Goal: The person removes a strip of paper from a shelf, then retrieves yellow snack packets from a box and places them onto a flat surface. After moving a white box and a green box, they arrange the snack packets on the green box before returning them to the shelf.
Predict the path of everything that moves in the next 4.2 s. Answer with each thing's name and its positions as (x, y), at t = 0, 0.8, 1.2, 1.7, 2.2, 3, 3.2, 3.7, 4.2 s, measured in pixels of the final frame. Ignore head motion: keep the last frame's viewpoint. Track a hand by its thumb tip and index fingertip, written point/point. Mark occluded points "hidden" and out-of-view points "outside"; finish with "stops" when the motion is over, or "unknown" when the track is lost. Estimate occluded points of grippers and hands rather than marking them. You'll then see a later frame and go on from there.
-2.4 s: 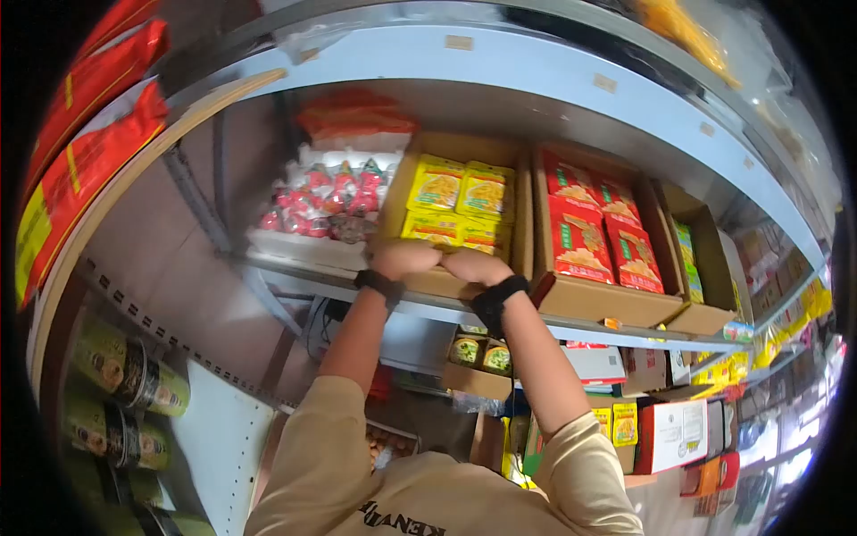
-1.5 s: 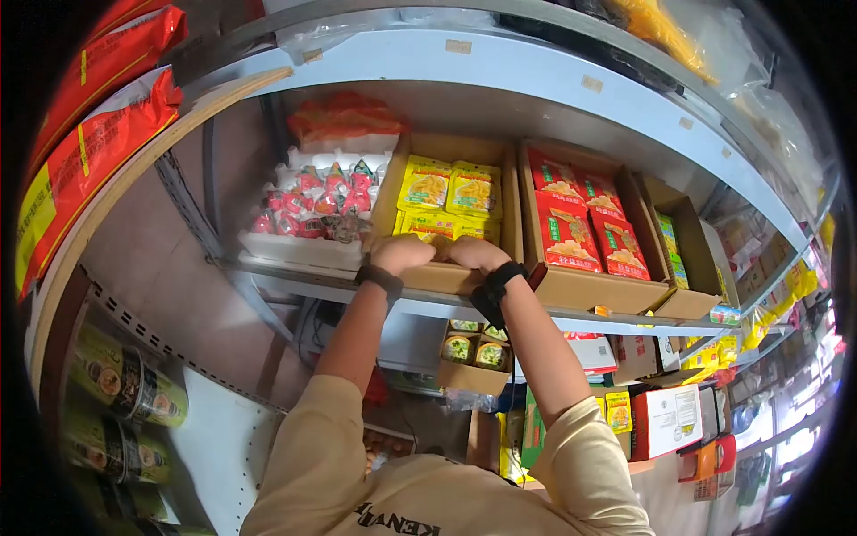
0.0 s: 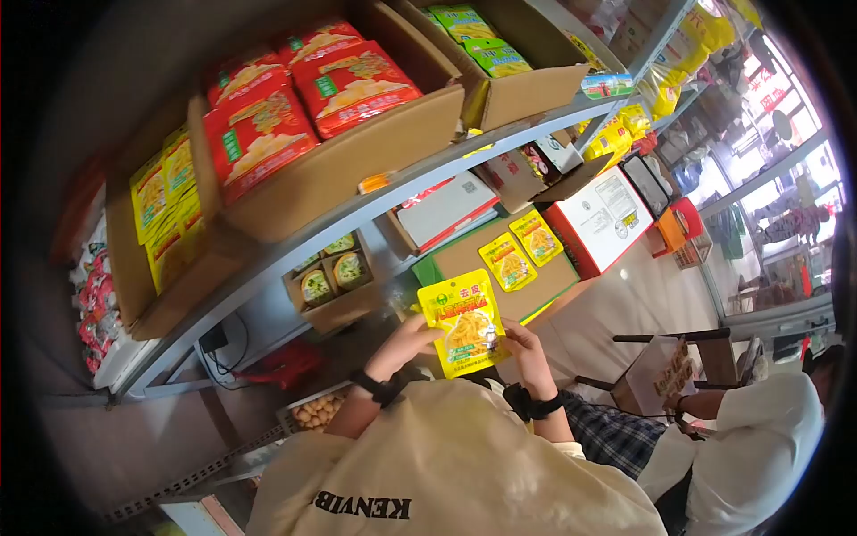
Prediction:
yellow snack packet: (463, 323) (473, 275) (463, 277) stops
left hand: (441, 330)/(448, 318) (472, 293)/(458, 271) (479, 306)/(479, 277) (477, 307)/(476, 277) (484, 305)/(479, 279) (487, 307)/(483, 281) (484, 308)/(482, 281) (499, 295)/(494, 269) (497, 296)/(496, 269)
right hand: (501, 343)/(493, 322) (515, 287)/(517, 270) (521, 297)/(513, 279) (518, 298)/(507, 281) (535, 271)/(536, 251) (542, 277)/(535, 261) (541, 274)/(534, 258) (533, 261)/(526, 243) (534, 262)/(527, 243)

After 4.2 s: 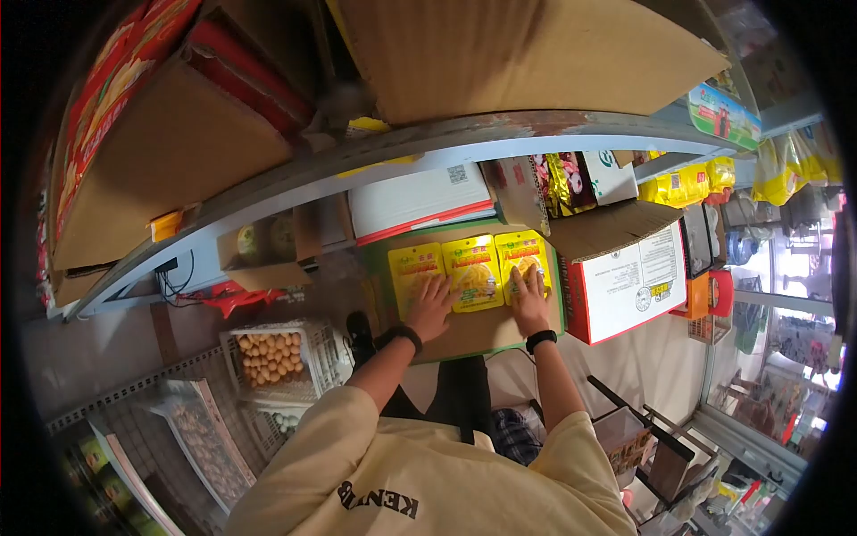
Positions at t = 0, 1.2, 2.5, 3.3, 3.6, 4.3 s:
yellow snack packet: (416, 275) (416, 277) (357, 336) stops
left hand: (448, 321)/(459, 290) (451, 314)/(446, 279) (172, 388)/(145, 365) (51, 154)/(64, 153) (63, 150)/(77, 146) unknown
right hand: (515, 297)/(516, 270) (506, 299)/(502, 273) (237, 383)/(211, 355) unknown

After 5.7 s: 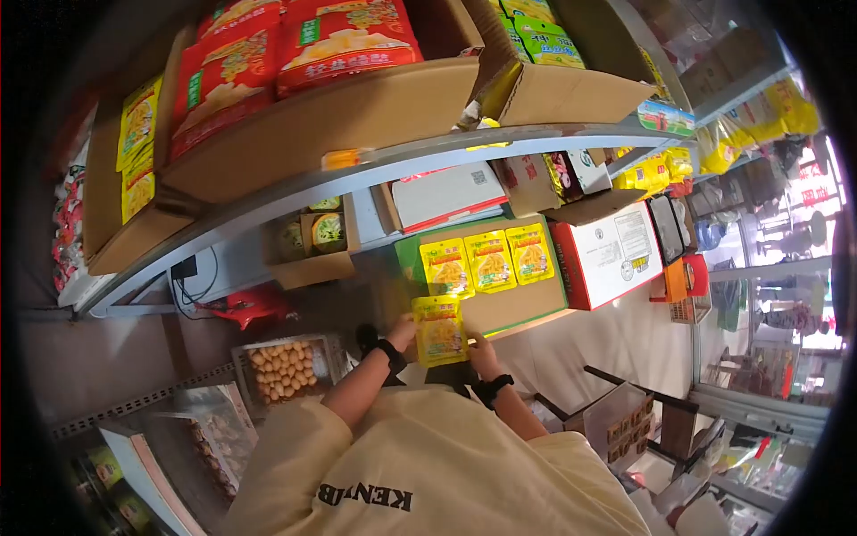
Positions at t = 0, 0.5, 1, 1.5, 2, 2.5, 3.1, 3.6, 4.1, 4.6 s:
yellow snack packet: (439, 330) (445, 272) (445, 273) (447, 270) stops
yellow snack packet: hidden hidden hidden hidden hidden hidden (175, 98) (163, 88) hidden (318, 313)
left hand: (427, 323)/(427, 315) (436, 272)/(429, 265) (432, 285)/(425, 278) (432, 282)/(423, 275) (191, 309)/(185, 290) unknown
right hand: (470, 348)/(466, 332) (470, 288)/(472, 272) (469, 295)/(471, 275) (466, 293)/(472, 279) (231, 308)/(218, 296) unknown

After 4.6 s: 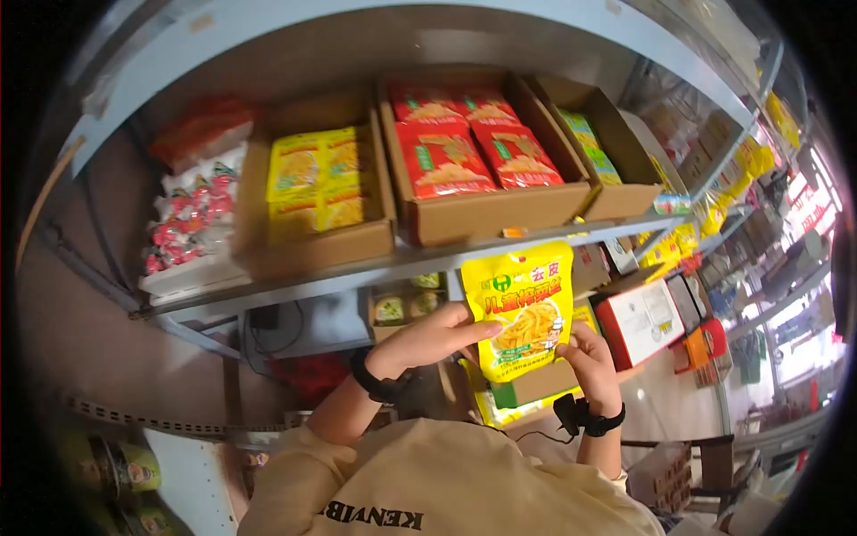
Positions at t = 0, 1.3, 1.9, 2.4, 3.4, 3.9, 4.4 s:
yellow snack packet: (521, 310) (554, 336) stops
yellow snack packet: hidden hidden hidden hidden (301, 170) (297, 168) (260, 110)
left hand: (495, 328)/(504, 316) (550, 341)/(542, 336) (547, 336)/(542, 332) (404, 301)/(409, 271) (279, 171)/(285, 168) (282, 152)/(282, 153) (236, 138)/(254, 134)
right hand: (558, 351)/(552, 323) (571, 349)/(570, 343) (571, 353)/(577, 344) (489, 316)/(481, 310) (297, 170)/(303, 175) (305, 159)/(302, 169) (275, 70)/(257, 83)

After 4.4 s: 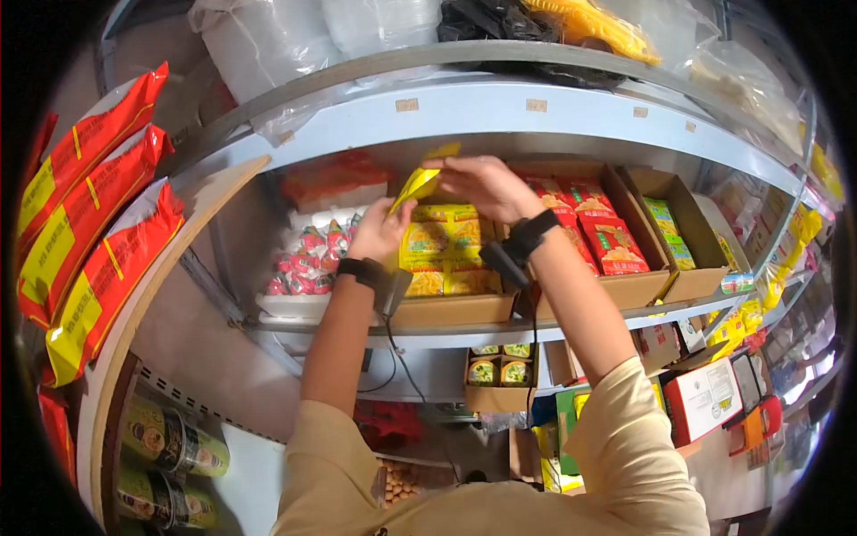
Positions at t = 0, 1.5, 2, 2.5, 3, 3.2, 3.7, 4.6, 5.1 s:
yellow snack packet: (419, 182) (649, 439) (657, 409) (648, 412) (649, 407) stops
left hand: (388, 199)/(402, 199) (636, 420)/(635, 421) (643, 395)/(642, 396) (632, 395)/(629, 399) (633, 391)/(632, 394) (646, 386)/(644, 388) (531, 333)/(530, 311) (416, 247)/(407, 228) (415, 243)/(409, 231)
right hand: (451, 158)/(432, 164) (666, 456)/(664, 451) (669, 424)/(667, 421) (664, 417)/(661, 412) (662, 420)/(662, 419) (671, 422)/(670, 420) (593, 388)/(589, 382) (450, 220)/(453, 232) (441, 229)/(436, 235)

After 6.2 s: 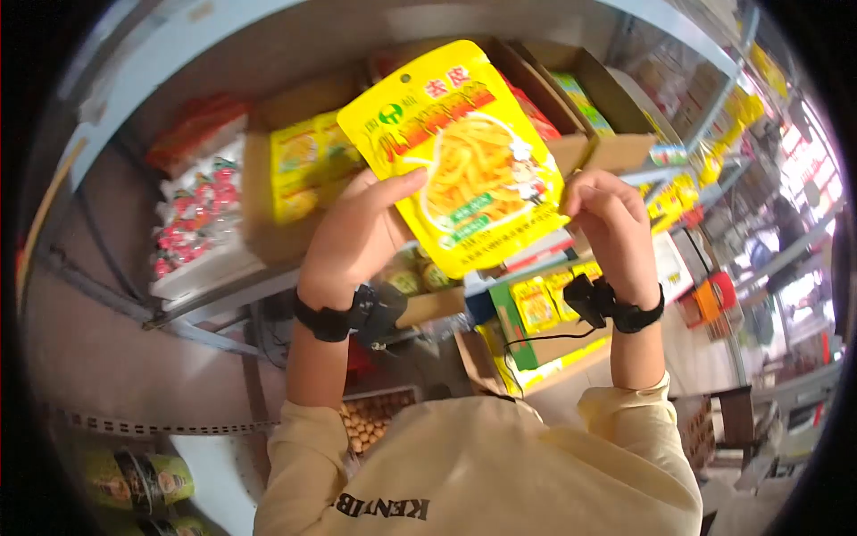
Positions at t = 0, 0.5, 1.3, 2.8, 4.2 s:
yellow snack packet: (458, 158) (568, 326) (534, 321) (542, 283) hidden
left hand: (417, 172)/(441, 150) (562, 306)/(566, 301) (520, 303)/(519, 299) (512, 278)/(512, 263) (337, 189)/(345, 200)
right hand: (586, 191)/(574, 207) (601, 351)/(598, 355) (562, 329)/(559, 327) (562, 298)/(560, 294) (330, 203)/(343, 202)

